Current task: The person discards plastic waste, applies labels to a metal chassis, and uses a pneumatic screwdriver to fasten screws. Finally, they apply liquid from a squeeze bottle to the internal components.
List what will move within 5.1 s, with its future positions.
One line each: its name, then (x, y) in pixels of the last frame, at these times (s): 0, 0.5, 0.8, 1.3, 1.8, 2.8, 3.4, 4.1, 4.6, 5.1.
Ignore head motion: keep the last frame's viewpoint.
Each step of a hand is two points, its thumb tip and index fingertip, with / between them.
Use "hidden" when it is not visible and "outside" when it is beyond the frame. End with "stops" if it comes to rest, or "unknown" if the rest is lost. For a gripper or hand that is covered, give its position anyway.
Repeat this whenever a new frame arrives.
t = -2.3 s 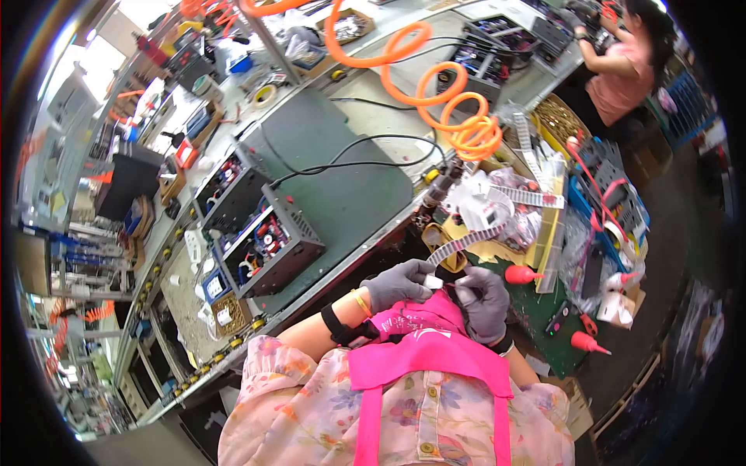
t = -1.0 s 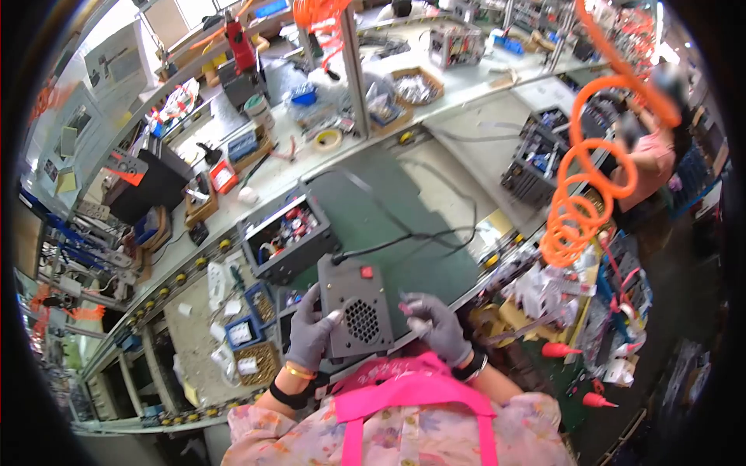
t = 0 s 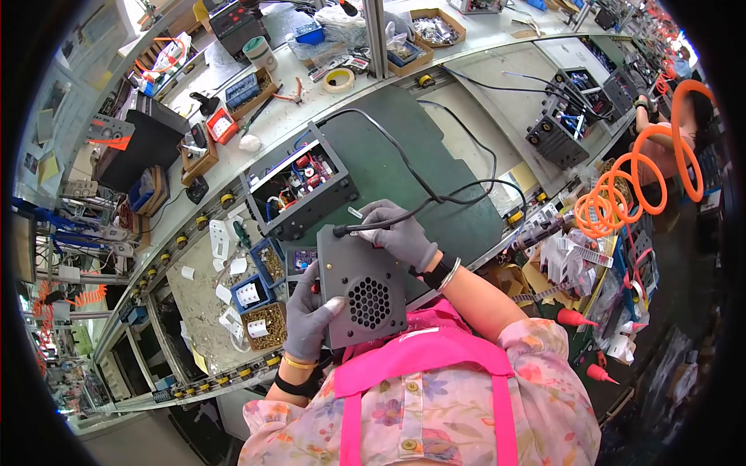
dark metal chassis with power cord: (350, 289) (352, 287) (352, 287) (352, 287) (379, 268) (386, 272) stops
dark metal chassis with power cord: (300, 186) (300, 186) (300, 186) (300, 186) (300, 186) (300, 186) (303, 188) (323, 176) (306, 186) (312, 207)
small white label: (354, 213) (356, 212) (355, 212) (417, 224) (481, 239) hidden (462, 211) hidden hidden (291, 155)
left hand: (341, 302)/(320, 262) (341, 302)/(320, 263) (341, 300)/(321, 262) (343, 298)/(320, 261) (434, 264)/(406, 223) (292, 120)/(292, 119) (330, 148)/(304, 123) (302, 171)/(291, 146) (277, 192)/(265, 170) (284, 214)/(269, 188)
right hand: (362, 233)/(365, 232) (362, 233)/(366, 228) (361, 233)/(367, 228) (387, 232)/(396, 221) (486, 265)/(488, 251) (478, 256)/(473, 238) (472, 231)/(466, 216) (447, 229)/(439, 214) (327, 158)/(319, 144) (299, 153)/(292, 138)

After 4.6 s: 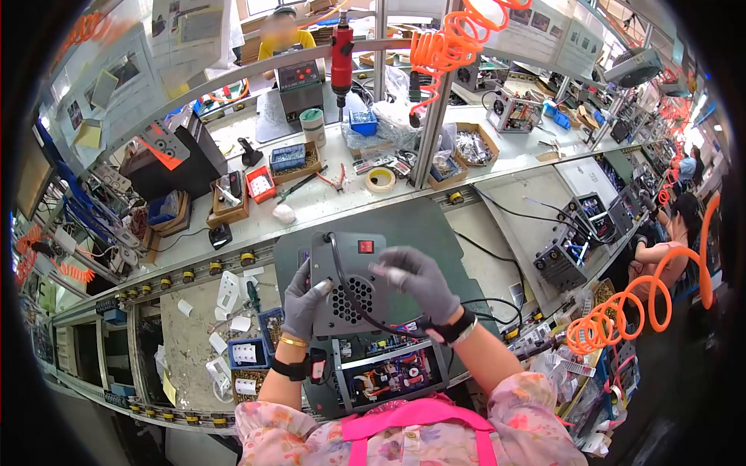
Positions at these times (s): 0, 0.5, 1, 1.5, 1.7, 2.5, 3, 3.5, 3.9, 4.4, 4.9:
dark metal chassis with power cord: (347, 283) (348, 302) (348, 303) (348, 303) (348, 302) (350, 299) (405, 271) (401, 277) (392, 277) stops
left hand: (327, 285)/(316, 259) (331, 307)/(318, 277) (332, 307)/(318, 277) (331, 308)/(316, 276) (331, 308)/(316, 276) (335, 302)/(320, 272) (424, 269)/(421, 238) (432, 283)/(438, 265) (397, 342)/(405, 319) (302, 432)/(294, 415) (337, 419)/(322, 403)
right hand: (387, 274)/(381, 258) (358, 259)/(354, 243) (355, 256)/(352, 239) (355, 255)/(353, 238) (355, 253)/(354, 239) (363, 249)/(372, 235) (492, 351)/(491, 343) (515, 433)/(516, 428) (559, 441)/(565, 439) (552, 420)/(556, 419) (556, 421)/(559, 417)

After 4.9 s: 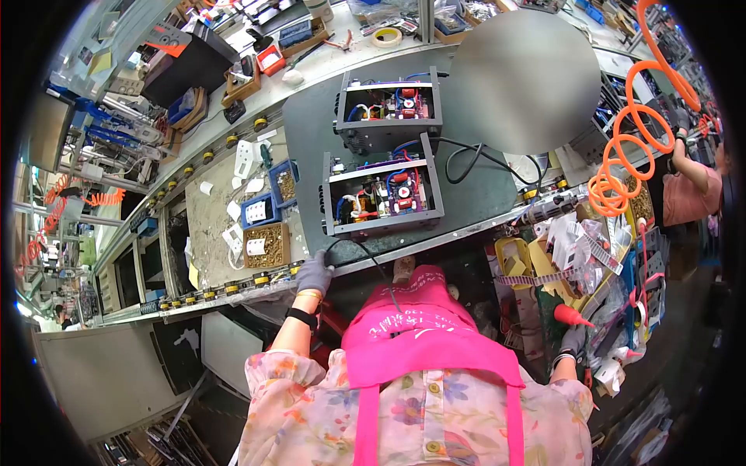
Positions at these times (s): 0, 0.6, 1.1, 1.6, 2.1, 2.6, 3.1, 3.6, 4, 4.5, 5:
yellow-backed sheet of silver labels: (599, 295) (599, 295) (599, 295) (598, 302) (627, 345) (518, 216) (477, 231) (475, 214) (470, 236) (466, 234) (462, 233)
left hand: (332, 267)/(319, 249) (338, 306)/(336, 287) (463, 310)/(471, 287) (516, 330)/(526, 311) (514, 320)/(522, 302) (508, 245)/(512, 239) (456, 243)/(468, 236) (479, 210)/(485, 189) (478, 222)/(484, 201) (475, 217)/(481, 198) (471, 217)/(478, 198)
right hand: (574, 324)/(579, 320) (574, 324)/(577, 324) (571, 325)/(572, 322) (574, 331)/(579, 328) (615, 359)/(617, 356) (470, 288)/(474, 274) (539, 218)/(569, 190) (519, 197)/(530, 174) (495, 216)/(497, 193) (495, 210)/(492, 190) (491, 204)/(483, 190)

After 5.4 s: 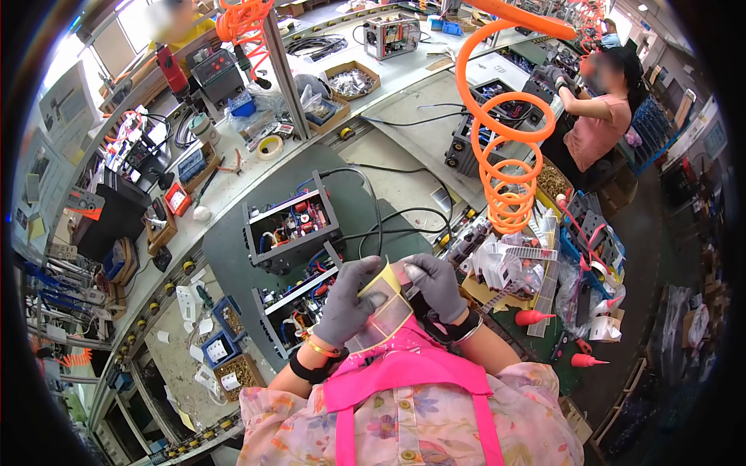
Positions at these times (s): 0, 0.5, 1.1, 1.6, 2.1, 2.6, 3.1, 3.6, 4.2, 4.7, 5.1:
dark metal chassis with power cord: (298, 304) (298, 304) (298, 304) (298, 304) (302, 299) (302, 300) (299, 310) (299, 310) (301, 304) (318, 297) (333, 292)
yellow-backed sheet of silver labels: (382, 312) (381, 302) (360, 334) (354, 339) (352, 333) (293, 372) (282, 380) (282, 381) (285, 378) (307, 358) (340, 344)
rectangular silver label: (400, 274) (406, 278) (405, 249) (383, 279) (386, 269) (343, 280) (303, 282) (303, 283) (305, 282) (333, 273) hidden
left hand: (381, 297)/(375, 259) (381, 291)/(371, 254) (374, 276)/(377, 277) (360, 276)/(369, 297) (364, 288)/(360, 297) (307, 321)/(312, 318) (298, 330)/(308, 327) (299, 332)/(309, 329) (304, 330)/(313, 326) (339, 311)/(340, 315) (361, 290)/(367, 295)
right hand: (409, 267)/(403, 265) (406, 269)/(403, 265) (409, 258)/(410, 248) (393, 268)/(389, 268) (399, 262)/(399, 262) (356, 273)/(357, 273) (313, 273)/(315, 274) (312, 275)/(314, 276) (315, 278)/(321, 266) (351, 305)/(355, 281) (388, 295)/(378, 285)

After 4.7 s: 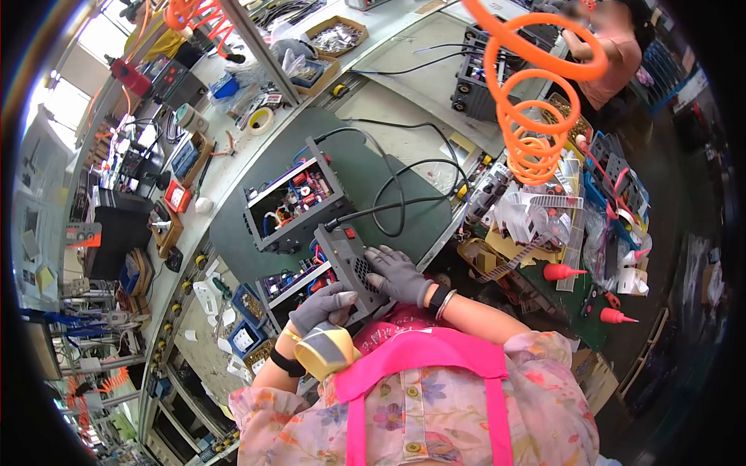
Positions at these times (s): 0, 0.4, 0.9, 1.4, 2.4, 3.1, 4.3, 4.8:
yellow-backed sheet of silver labels: (325, 349) (358, 329) (401, 299) (386, 292) (397, 300) (395, 295) (360, 228) (333, 240)
rectangular silver label: hidden hidden hidden hidden hidden (408, 245) (410, 182) (428, 146)
left hand: (353, 294)/(355, 297) (374, 267)/(382, 271) (388, 296)/(377, 263) (385, 281)/(382, 268) (395, 282)/(391, 264) (392, 275)/(377, 241) (335, 191)/(339, 190) (316, 202)/(316, 204)
right hand: (368, 279)/(369, 251) (405, 270)/(393, 258) (415, 262)/(402, 236) (397, 280)/(390, 255) (407, 272)/(392, 250) (417, 242)/(415, 235) (424, 184)/(421, 185) (436, 152)/(437, 150)

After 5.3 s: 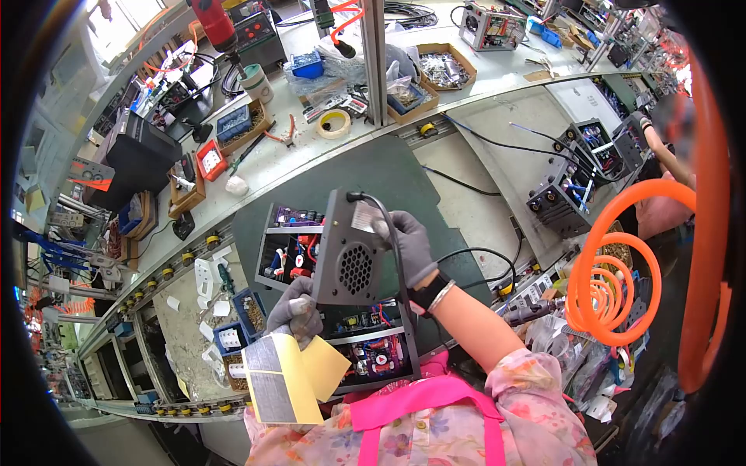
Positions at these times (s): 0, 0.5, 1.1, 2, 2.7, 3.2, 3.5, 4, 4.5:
dark metal chassis with power cord: (324, 250) (329, 249) (332, 249) (335, 251) (343, 246) (353, 254) stops
yellow-backed sheet of silver labels: (291, 377) (295, 378) (298, 377) (302, 376) (319, 359) (407, 318) (478, 354) (612, 334) (597, 354)
rectangular silver label: (367, 217) (365, 230) (366, 230) (364, 231) (374, 223) hidden hidden hidden hidden
left hand: (305, 302)/(312, 291) (310, 304)/(316, 294) (312, 305)/(322, 291) (315, 304)/(325, 294) (314, 286)/(327, 276) (396, 274)/(408, 276) (435, 328)/(427, 304) (372, 358)/(366, 338) (310, 356)/(291, 341)
right hand: (377, 223)/(379, 220) (371, 234)/(371, 229) (372, 233)/(372, 231) (382, 238)/(389, 229) (402, 241)/(401, 217) (424, 383)/(420, 352) (417, 383)/(419, 358) (608, 344)/(631, 331) (511, 341)/(510, 335)

